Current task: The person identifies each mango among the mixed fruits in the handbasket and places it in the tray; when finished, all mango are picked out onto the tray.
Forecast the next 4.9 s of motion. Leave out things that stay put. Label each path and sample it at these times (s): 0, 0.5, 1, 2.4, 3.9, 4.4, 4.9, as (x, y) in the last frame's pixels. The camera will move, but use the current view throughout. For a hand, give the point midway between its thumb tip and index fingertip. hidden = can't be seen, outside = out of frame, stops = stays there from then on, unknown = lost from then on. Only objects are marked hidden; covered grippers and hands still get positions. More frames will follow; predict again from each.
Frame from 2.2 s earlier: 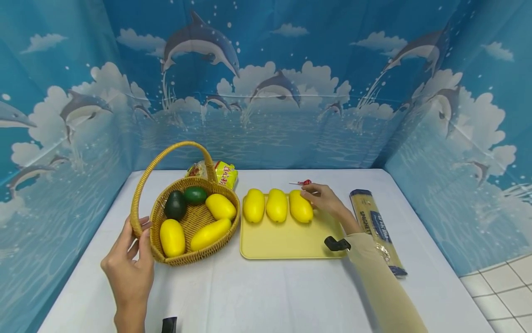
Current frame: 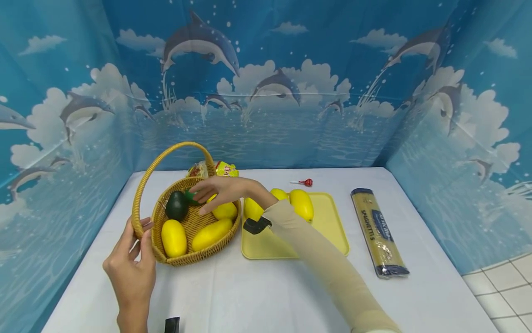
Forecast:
yellow mango: (174, 238) (174, 238) (177, 241) (177, 229) (294, 192) (321, 198) (325, 207)
right hand: (203, 201) (180, 218) (176, 228) (177, 220) (300, 182) (323, 185) (326, 193)

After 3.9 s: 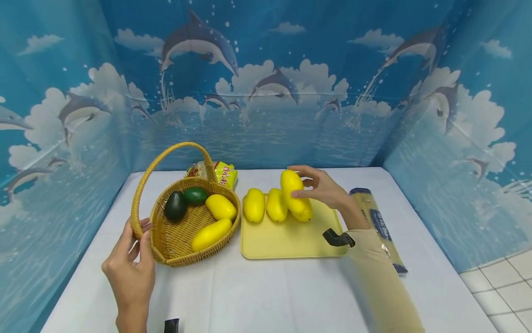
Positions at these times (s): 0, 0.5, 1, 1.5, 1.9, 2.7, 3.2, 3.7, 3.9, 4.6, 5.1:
yellow mango: (293, 191) (320, 197) (323, 206) stops
right hand: (298, 181) (322, 185) (324, 193) (325, 188) (326, 189) (331, 173) (300, 161) (236, 176) (221, 184) (209, 198) (214, 205)

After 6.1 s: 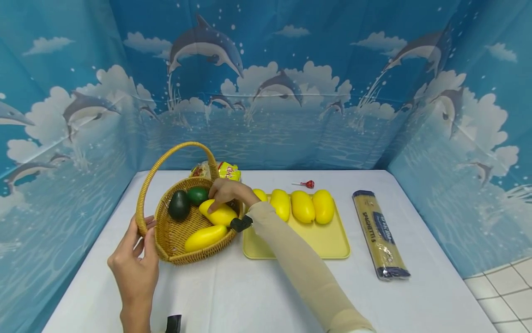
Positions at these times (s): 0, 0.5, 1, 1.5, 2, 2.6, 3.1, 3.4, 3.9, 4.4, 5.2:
yellow mango: (218, 213) (215, 202) (230, 210) (259, 233) (273, 242) stops
yellow mango: (205, 238) (205, 238) (205, 238) (205, 238) (205, 238) (205, 238) (205, 238) (205, 238) (205, 238) (205, 238) (212, 225)
right hand: (216, 204) (213, 194) (226, 204) (255, 229) (269, 239) (268, 241) (267, 239) (266, 234) (249, 221) (225, 210) (212, 217)

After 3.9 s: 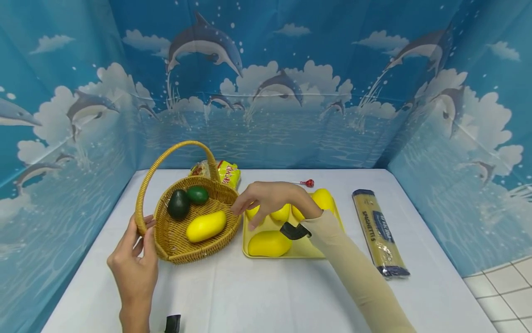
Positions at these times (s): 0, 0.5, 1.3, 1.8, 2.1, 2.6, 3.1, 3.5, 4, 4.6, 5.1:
yellow mango: (206, 227) (206, 227) (208, 227) (208, 226) (208, 226) (208, 223) (216, 211) (254, 214) (300, 231) (317, 242) (320, 242)
right hand: (248, 221) (224, 210) (211, 217) (213, 219) (213, 219) (214, 216) (225, 203) (262, 206) (307, 223) (324, 236) (328, 236)

